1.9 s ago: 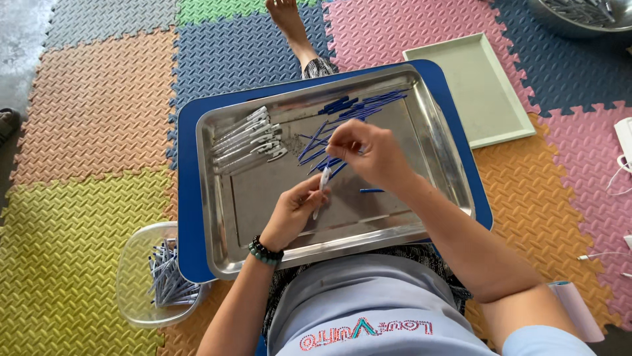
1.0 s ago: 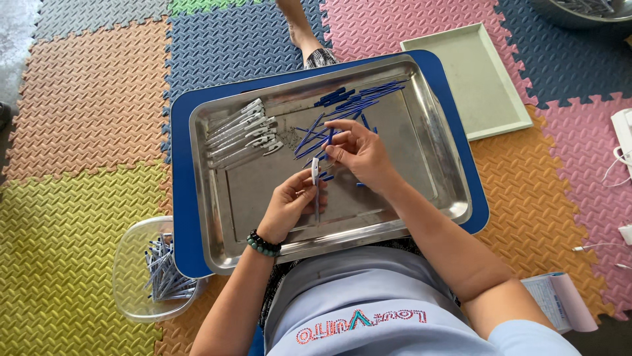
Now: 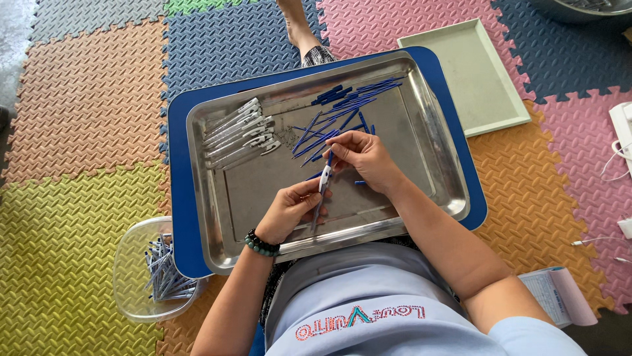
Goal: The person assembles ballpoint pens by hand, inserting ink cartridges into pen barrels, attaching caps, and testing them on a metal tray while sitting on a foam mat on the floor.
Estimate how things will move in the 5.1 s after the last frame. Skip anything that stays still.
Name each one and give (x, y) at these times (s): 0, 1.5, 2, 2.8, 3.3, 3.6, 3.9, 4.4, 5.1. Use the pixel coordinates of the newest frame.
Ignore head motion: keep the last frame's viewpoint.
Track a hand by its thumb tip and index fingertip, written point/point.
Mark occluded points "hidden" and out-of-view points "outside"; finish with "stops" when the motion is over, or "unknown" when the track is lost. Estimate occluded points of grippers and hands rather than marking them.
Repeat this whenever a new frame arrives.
clear pen barrel with white clip: (320, 197) (311, 195) (132, 248) hidden hidden hidden hidden hidden hidden
folded banknotes: hidden hidden hidden outside (297, 243) (364, 251) (451, 255) (469, 283) hidden
left hand: (322, 196)/(327, 179) (314, 195)/(319, 177) (137, 250)/(132, 241) outside (286, 233)/(294, 218) (345, 235)/(365, 229) (337, 230)/(350, 217) (387, 250)/(414, 246) (441, 254)/(461, 251)
right hand: (331, 145)/(327, 142) (325, 157)/(321, 161) (323, 154)/(318, 154) (352, 166)/(345, 163) (346, 216)/(328, 201) (358, 252)/(354, 234) (447, 251)/(453, 250) (475, 291)/(458, 262) (460, 298)/(442, 273)

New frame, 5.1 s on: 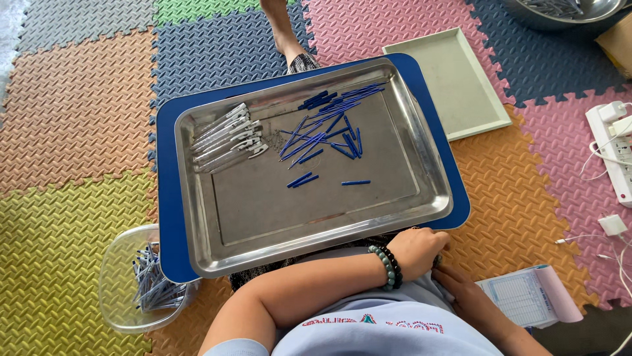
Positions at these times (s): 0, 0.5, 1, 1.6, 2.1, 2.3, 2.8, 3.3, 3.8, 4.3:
clear pen barrel with white clip: hidden hidden hidden hidden hidden hidden hidden (250, 146) (287, 173) (287, 174)
left hand: (426, 252)/(445, 248) (436, 258)/(465, 256) (433, 261)/(449, 255) (421, 254)/(427, 248) (411, 253)/(406, 256) (271, 157)/(275, 161) (228, 154)/(232, 149) (251, 142)/(248, 133) (290, 167)/(287, 150) (290, 167)/(287, 149)
right hand: (447, 295)/(429, 271) (418, 305)/(408, 292) (419, 282)/(410, 276) (434, 253)/(428, 253) (432, 260)/(425, 252) (433, 259)/(415, 237) (440, 263)/(417, 249) (285, 119)/(285, 124) (290, 122)/(289, 117) (288, 138)/(286, 138)

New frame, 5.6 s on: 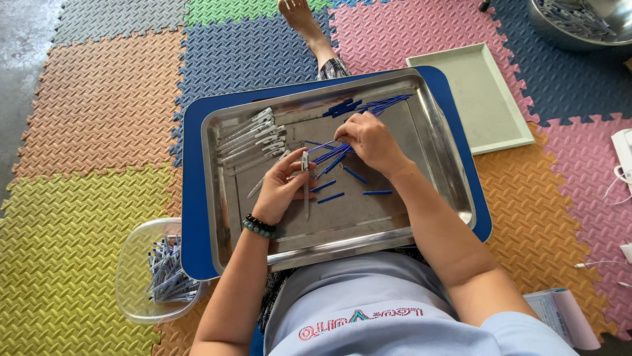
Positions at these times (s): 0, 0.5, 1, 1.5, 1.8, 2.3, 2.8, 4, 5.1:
clear pen barrel with white clip: (306, 183) (313, 187) (313, 184) (305, 177) (319, 188) (317, 187) (323, 193) (320, 178) (322, 177)
thin blue ink cartridge: (326, 144) (328, 118) (313, 139) hidden hidden hidden hidden hidden hidden
short blue pen plunger: hidden hidden hidden hidden (340, 134) (336, 144) (334, 147) (340, 145) hidden
left hand: (308, 173)/(305, 148) (317, 178)/(316, 155) (317, 176)/(315, 156) (304, 168)/(301, 148) (324, 181)/(322, 156) (318, 180)/(311, 146) (326, 189)/(328, 164) (320, 183)/(325, 172) (321, 182)/(325, 172)
right hand: (337, 136)/(334, 138) (324, 134)/(324, 134) (317, 156)/(313, 150) (323, 171)/(325, 168) (338, 137)/(340, 117) (334, 145)/(332, 130) (336, 143)/(336, 131) (342, 137)/(340, 138) (338, 143)/(343, 151)

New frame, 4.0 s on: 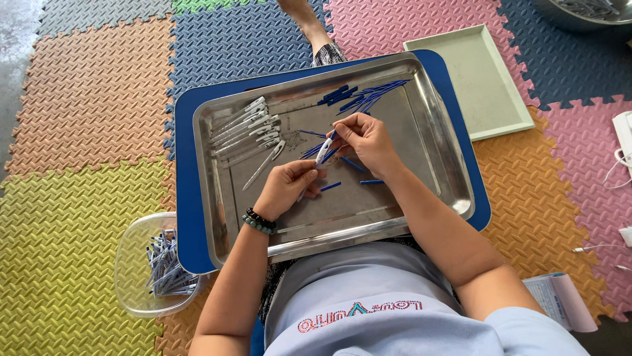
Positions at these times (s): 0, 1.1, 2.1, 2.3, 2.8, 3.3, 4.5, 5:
clear pen barrel with white clip: (314, 168) (317, 168) (306, 163) (206, 166) hidden hidden hidden hidden
clear pen barrel with white clip: (265, 164) (265, 164) (265, 164) (265, 164) (265, 164) (271, 154) (327, 178) (314, 174)
left hand: (315, 173)/(319, 163) (316, 172)/(319, 163) (306, 169)/(309, 157) (206, 172)/(204, 157) (140, 217)/(127, 209) (269, 173)/(267, 155) (327, 185)/(331, 163) (315, 181)/(314, 158)
right hand: (336, 125)/(334, 127) (332, 132)/(338, 141) (331, 126)/(336, 145) (325, 134)/(328, 145) (315, 144)/(312, 153) (317, 143)/(312, 138) (334, 145)/(333, 144) (335, 220)/(340, 215)

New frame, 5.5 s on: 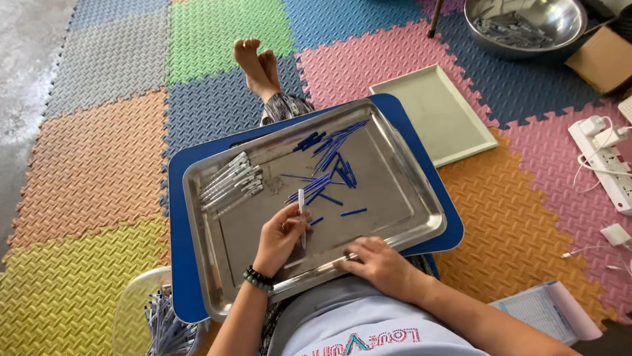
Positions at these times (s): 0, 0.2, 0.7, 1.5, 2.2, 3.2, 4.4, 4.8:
clear pen barrel with white clip: (302, 217) (301, 210) (295, 219) (283, 210) (301, 233) (284, 223) (309, 239) (313, 244)
short blue pen plunger: (315, 222) (315, 222) (315, 222) (315, 222) (315, 222) (307, 241) (307, 205) (310, 203)
left hand: (304, 222)/(302, 203) (303, 216)/(301, 196) (297, 222)/(291, 204) (286, 212)/(280, 195) (303, 231)/(300, 212) (282, 221)/(280, 203) (310, 238)/(305, 207) (314, 245)/(313, 212)
right hand: (352, 268)/(337, 262) (363, 259)/(331, 259) (350, 266)/(343, 265) (322, 194)/(323, 193) (329, 183)/(326, 184) (317, 249)/(315, 238) (319, 204)/(312, 203) (318, 206)/(314, 187)

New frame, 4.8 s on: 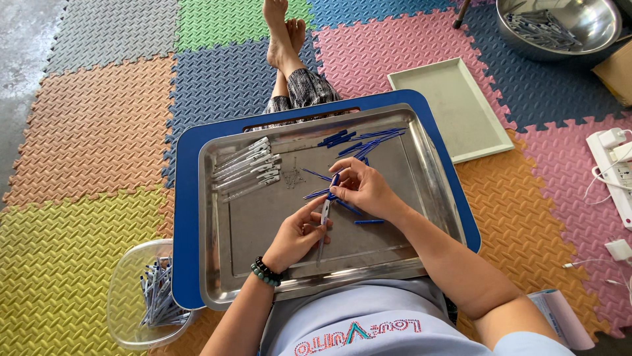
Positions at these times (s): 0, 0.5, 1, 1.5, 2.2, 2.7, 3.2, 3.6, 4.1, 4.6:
left hand: (323, 229)/(325, 196) (326, 230)/(326, 197) (328, 226)/(330, 207) (329, 227)/(330, 209) (328, 225)/(329, 209) (329, 223)/(332, 207) (328, 224)/(331, 209) (329, 224)/(331, 208) (330, 226)/(331, 210) (331, 231)/(334, 214)
right hand: (332, 191)/(330, 170) (331, 187)/(327, 173) (329, 193)/(326, 169) (329, 190)/(326, 176) (328, 185)/(324, 194) (327, 187)/(326, 194) (327, 191)/(323, 197) (326, 187)/(328, 197) (329, 187)/(335, 198) (328, 186)/(338, 206)

